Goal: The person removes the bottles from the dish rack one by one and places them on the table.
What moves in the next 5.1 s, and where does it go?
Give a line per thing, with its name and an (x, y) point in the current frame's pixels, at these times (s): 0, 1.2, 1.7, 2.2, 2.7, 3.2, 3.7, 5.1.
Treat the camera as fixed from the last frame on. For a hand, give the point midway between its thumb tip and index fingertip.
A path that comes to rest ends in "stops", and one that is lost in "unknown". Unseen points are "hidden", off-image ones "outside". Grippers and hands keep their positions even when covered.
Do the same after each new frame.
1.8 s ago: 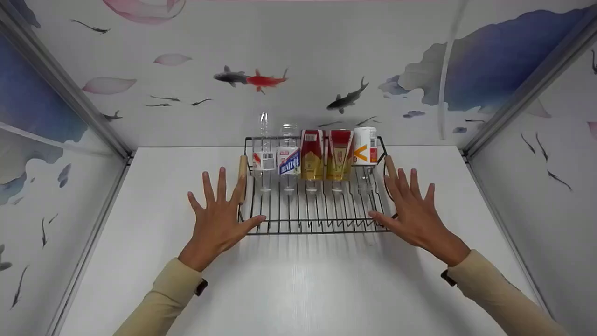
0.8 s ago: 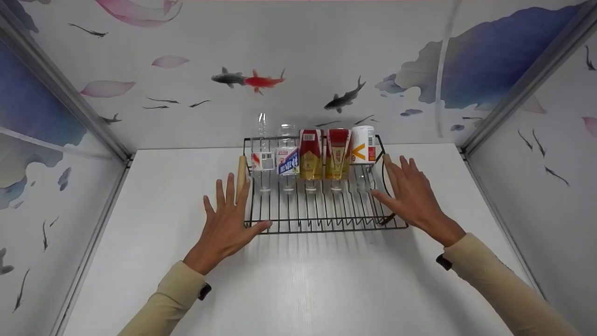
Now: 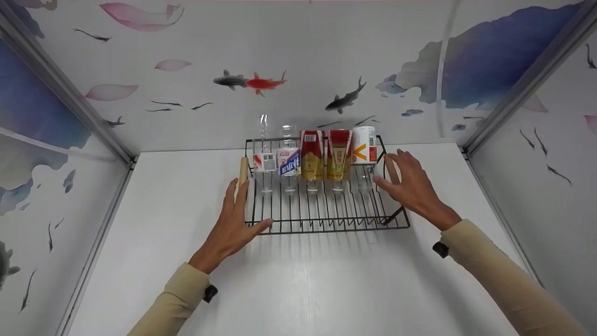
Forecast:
clear bottle with white and orange label: (364, 157) (364, 157) (364, 157) (364, 157) (364, 157) (364, 156) (364, 157) (380, 150)
right hand: (385, 168) (378, 159) (375, 159) (371, 160) (370, 160) (369, 158) (371, 157) (386, 149)

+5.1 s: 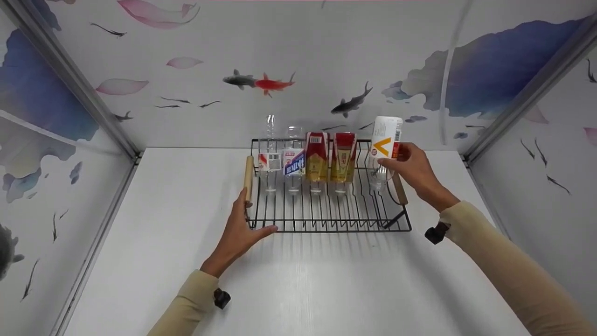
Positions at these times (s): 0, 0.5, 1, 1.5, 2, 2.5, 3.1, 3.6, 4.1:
clear bottle with white and orange label: (384, 153) (383, 158) (378, 165) (370, 174) (359, 181) (347, 187) (341, 196) (341, 197) (339, 205)
right hand: (391, 153) (390, 159) (384, 166) (376, 174) (365, 183) (353, 189) (346, 197) (347, 200) (345, 207)

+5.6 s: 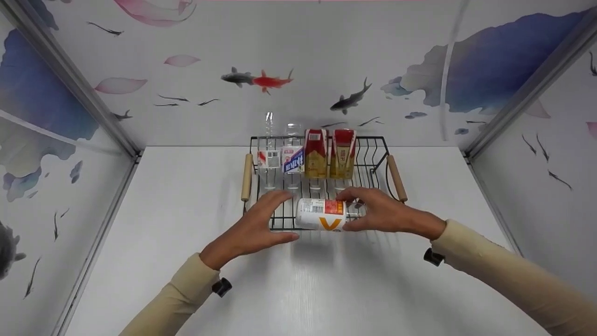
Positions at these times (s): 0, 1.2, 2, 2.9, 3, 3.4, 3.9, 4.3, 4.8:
clear bottle with white and orange label: (331, 215) (328, 224) (326, 225) (326, 226) (326, 226) (324, 225) (324, 223) (323, 221) (319, 220)
left hand: (302, 216) (311, 216) (319, 223) (326, 230) (326, 230) (328, 230) (330, 228) (324, 225) (318, 224)
right hand: (342, 216) (338, 224) (334, 227) (336, 227) (336, 226) (337, 226) (335, 225) (335, 220) (336, 217)

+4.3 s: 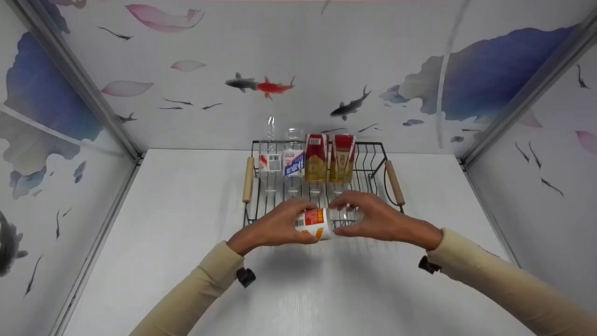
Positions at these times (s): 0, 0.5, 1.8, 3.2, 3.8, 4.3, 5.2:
clear bottle with white and orange label: (323, 222) (319, 222) (283, 186) (239, 168) (229, 167) (222, 169) (228, 176)
left hand: (324, 227) (318, 226) (286, 193) (243, 175) (236, 173) (230, 176) (233, 182)
right hand: (335, 221) (336, 219) (346, 199) (352, 193) (353, 192) (353, 192) (356, 183)

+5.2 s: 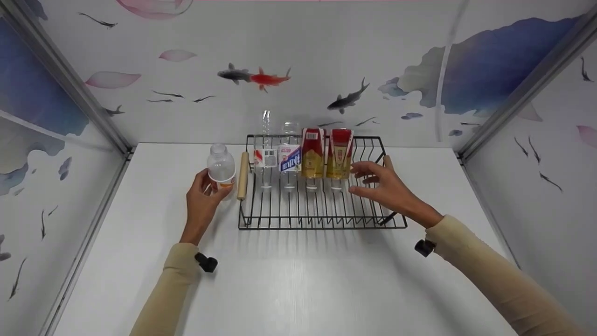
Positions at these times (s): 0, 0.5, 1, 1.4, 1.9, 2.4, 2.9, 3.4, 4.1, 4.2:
left hand: (228, 178) (224, 176) (224, 172) (225, 172) (223, 173) (216, 185) (225, 192) (237, 199) (252, 206) (253, 206)
right hand: (354, 179) (356, 176) (357, 175) (358, 175) (357, 175) (358, 174) (359, 170) (358, 166) stops

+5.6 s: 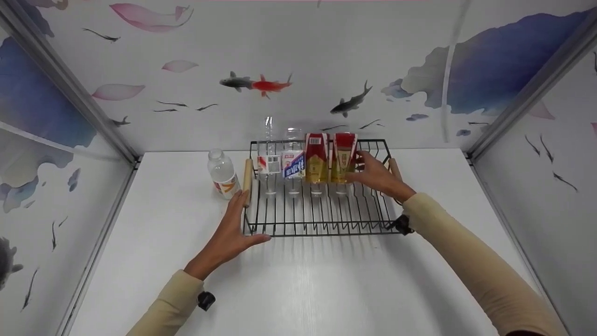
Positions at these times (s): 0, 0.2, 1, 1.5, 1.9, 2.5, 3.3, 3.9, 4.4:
bottle with red and gold label: (343, 162) (344, 162) (343, 162) (346, 161) (352, 160) (357, 163) (360, 168) (360, 174) (354, 186)
right hand: (351, 165) (351, 165) (347, 169) (349, 170) (355, 168) (361, 173) (367, 176) (369, 184) (364, 194)

